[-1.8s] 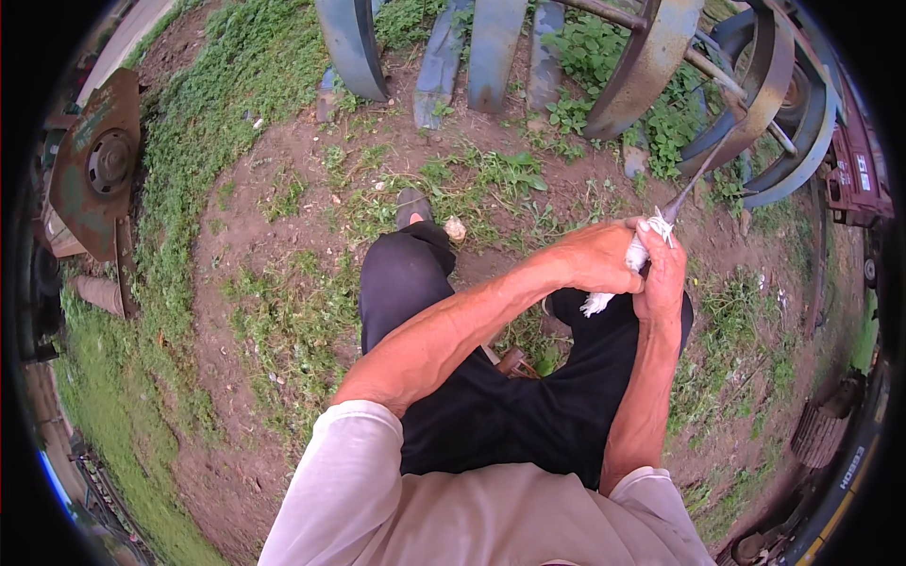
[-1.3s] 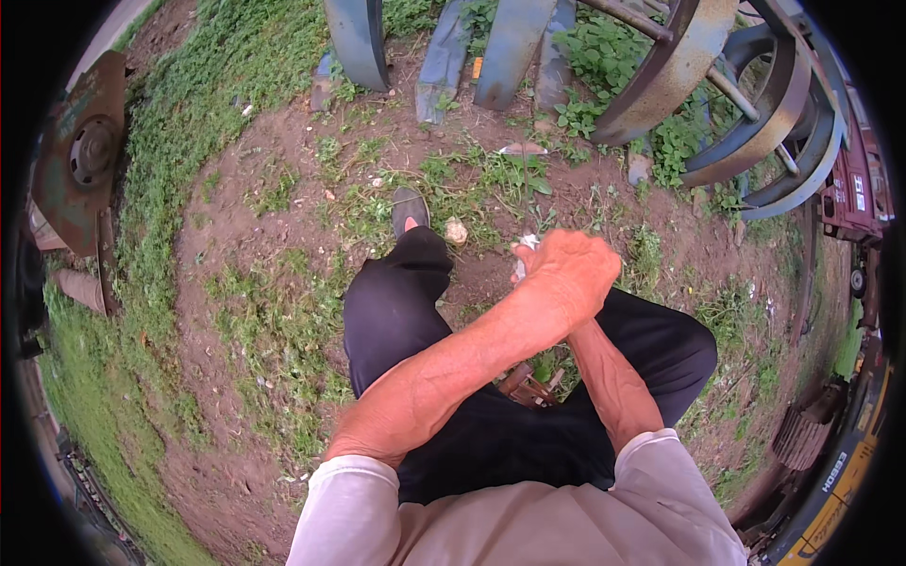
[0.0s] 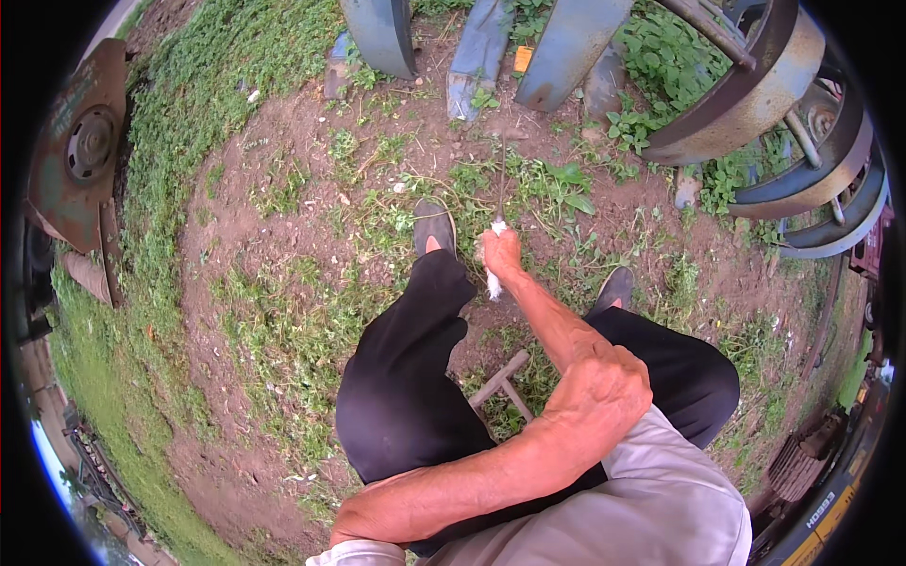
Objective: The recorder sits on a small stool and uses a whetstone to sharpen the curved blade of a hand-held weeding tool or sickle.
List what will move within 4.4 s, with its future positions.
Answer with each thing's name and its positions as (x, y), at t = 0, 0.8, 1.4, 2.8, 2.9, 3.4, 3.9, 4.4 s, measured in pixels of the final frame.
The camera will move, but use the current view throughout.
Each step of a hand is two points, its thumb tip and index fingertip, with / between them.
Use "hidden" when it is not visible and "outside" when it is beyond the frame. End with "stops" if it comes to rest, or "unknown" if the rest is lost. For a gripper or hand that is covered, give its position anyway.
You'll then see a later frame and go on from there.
small hand hoe with white cloth-wrapped handle: (500, 205) (507, 194) (502, 239) (549, 299) (551, 294) (584, 170) (563, 187) (565, 184)
left hand: (612, 393)/(614, 385) (605, 383)/(607, 375) (596, 384)/(600, 381) (626, 389)/(629, 384) (616, 389)/(619, 386) (620, 395)/(630, 384) (608, 388)/(617, 376) (614, 389)/(621, 378)
right hand: (488, 231)/(493, 238) (502, 220)/(512, 226) (511, 267)/(517, 278) (548, 313)/(552, 322) (544, 316)/(551, 323) (568, 193)/(578, 201) (550, 207)/(559, 216) (549, 205)/(558, 213)

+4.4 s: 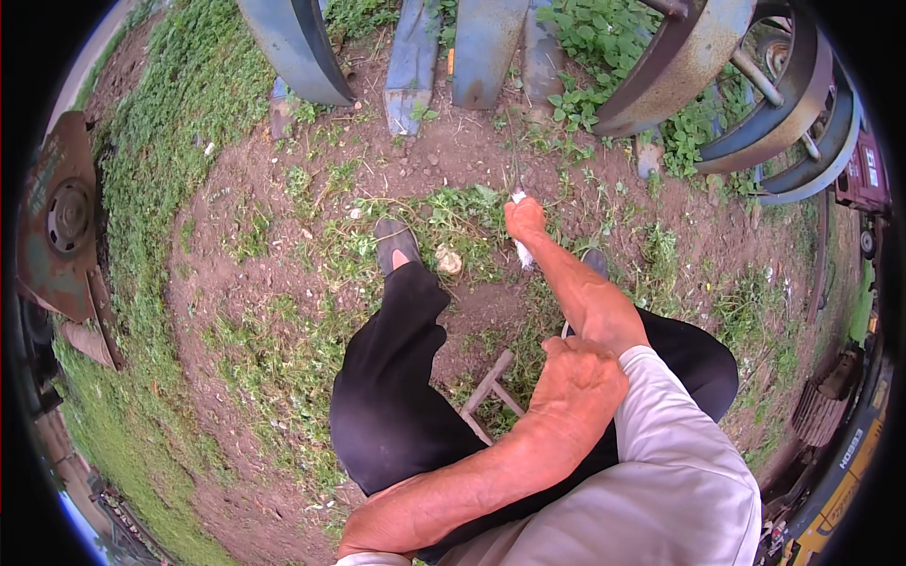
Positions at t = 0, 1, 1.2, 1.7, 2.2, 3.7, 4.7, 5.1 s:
small hand hoe with white cloth-wrapped handle: (517, 177) (519, 238) (529, 195) (523, 192) (557, 304) (549, 277) (521, 223) (533, 317)
right hand: (504, 202)/(516, 207) (520, 265)/(530, 267) (531, 220)/(543, 223) (527, 213)/(532, 228) (537, 318)/(545, 327) (534, 304)/(543, 305) (511, 243)/(519, 260) (539, 331)/(542, 335)

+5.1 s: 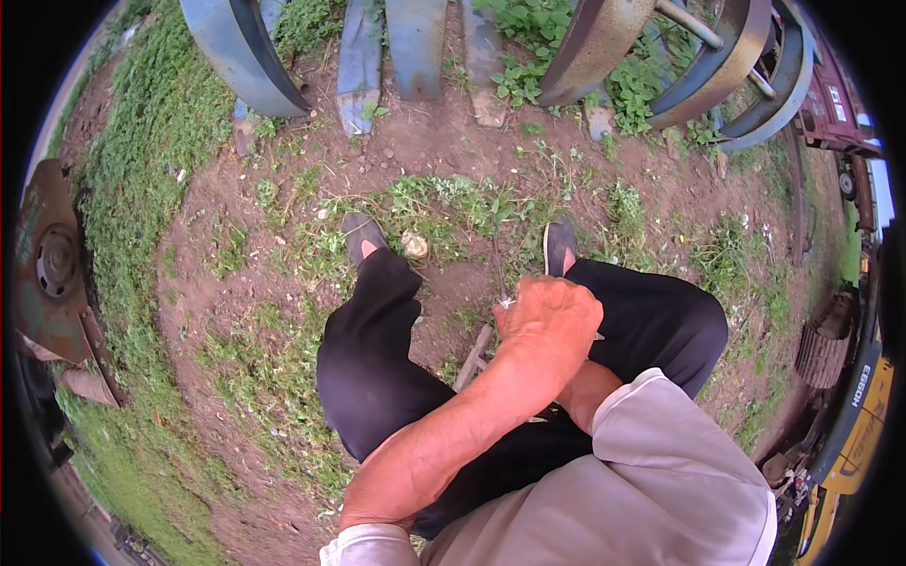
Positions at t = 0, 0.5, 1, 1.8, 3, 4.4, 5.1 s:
small hand hoe with white cloth-wrapped handle: (503, 283) (503, 311) (519, 242) (538, 167) (425, 116) (539, 74) (653, 194)
left hand: (562, 323)/(563, 315) (584, 332)/(578, 317) (570, 306)/(570, 304) (566, 148)/(562, 163) (356, 70)/(438, 100) (584, 154)/(565, 142) (624, 255)/(606, 241)
right hand: (510, 295)/(515, 300) (496, 308)/(491, 317) (503, 281)/(490, 287) (555, 258)/(568, 241) (496, 279)/(519, 248) (540, 258)/(539, 210) (706, 164)/(654, 149)

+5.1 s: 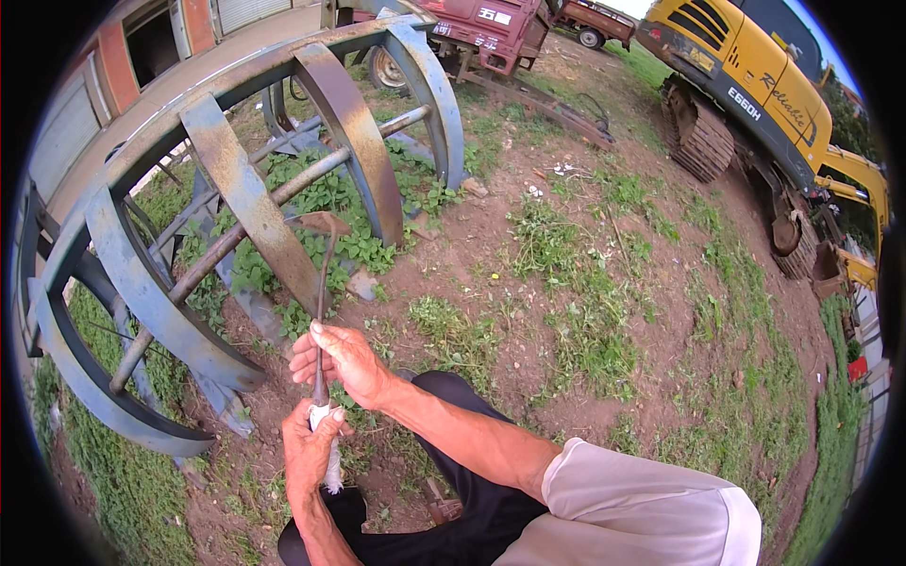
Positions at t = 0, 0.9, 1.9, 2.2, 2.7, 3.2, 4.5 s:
small hand hoe with white cloth-wrapped handle: (320, 371) (322, 356) (328, 378) (306, 371) (259, 404) (265, 429) (263, 436)
left hand: (342, 413)/(337, 412) (341, 422)/(332, 417) (322, 454)/(311, 435) (247, 442)/(248, 424) (172, 450)/(183, 445) (158, 462)/(179, 469) (157, 470)/(174, 472)
right hand: (319, 324)/(300, 350) (342, 298)/(328, 310) (398, 258)/(388, 257) (397, 263)/(389, 268) (340, 322)/(341, 329) (327, 343)/(331, 364) (323, 363)/(325, 380)

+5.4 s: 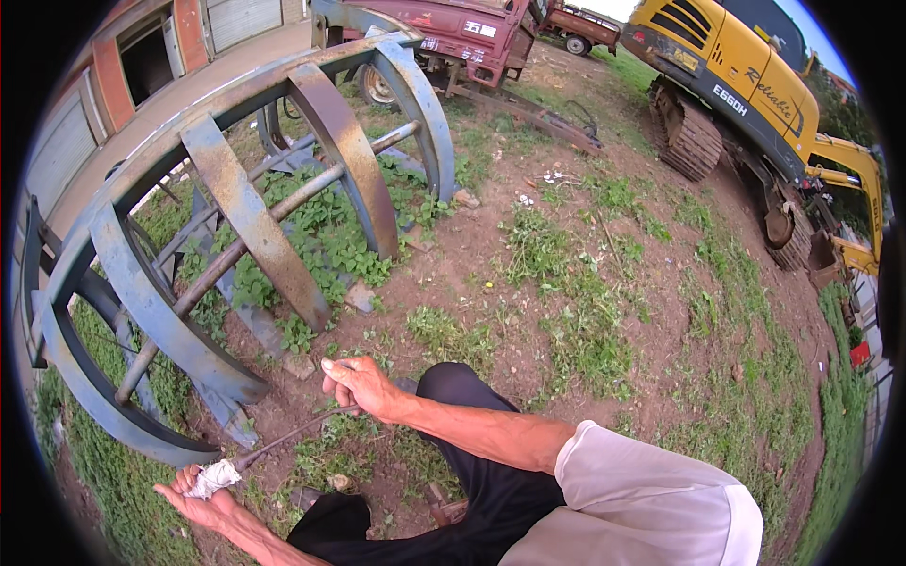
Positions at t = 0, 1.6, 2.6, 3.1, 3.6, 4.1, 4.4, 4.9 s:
small hand hoe with white cloth-wrapped handle: (269, 446) (258, 433) (264, 416) (273, 418) stops
left hand: (154, 487)/(182, 496) (165, 484)/(164, 464) (169, 465)/(176, 469) (170, 462)/(184, 466) (165, 465)/(183, 471) (163, 465)/(189, 478) stops
right hand: (327, 362)/(331, 390) (325, 348)/(327, 375) (335, 331)/(339, 360) (344, 324)/(345, 349) stops

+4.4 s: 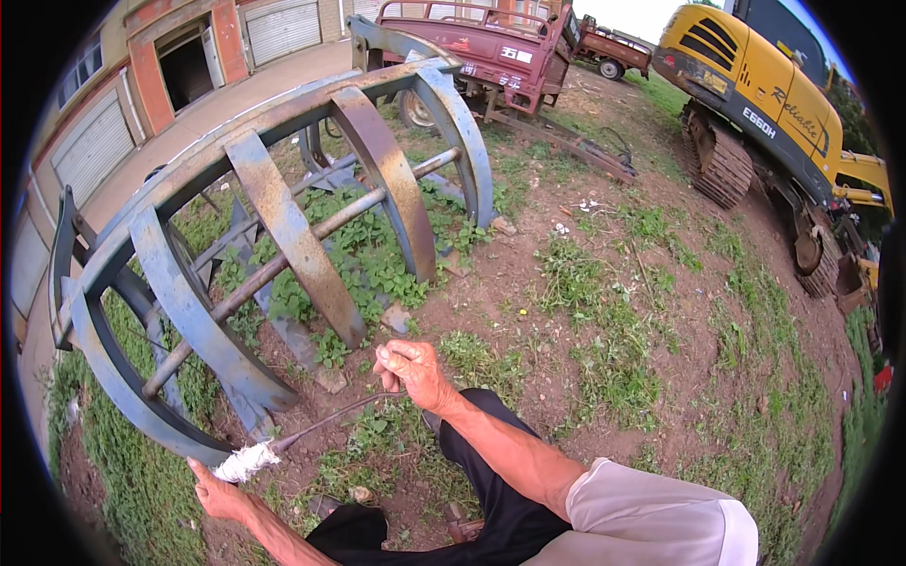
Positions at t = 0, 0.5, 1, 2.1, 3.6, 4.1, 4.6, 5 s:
small hand hoe with white cloth-wrapped handle: (303, 432) (304, 431) (310, 427) (295, 450) (294, 456) (299, 462) (284, 463) (281, 460)
left hand: (188, 459)/(215, 479) (189, 458)/(211, 474) (194, 457)/(203, 451) (182, 480)/(204, 490) (183, 480)/(207, 486) (183, 485)/(208, 489) (176, 489)/(200, 485) (178, 479)/(195, 469)
right hand: (382, 350)/(381, 373) (385, 347)/(385, 372) (389, 339)/(386, 362) (369, 374)/(369, 396) (374, 371)/(373, 393) (376, 375)/(379, 402) (358, 381)/(363, 405) (355, 390)/(358, 413)

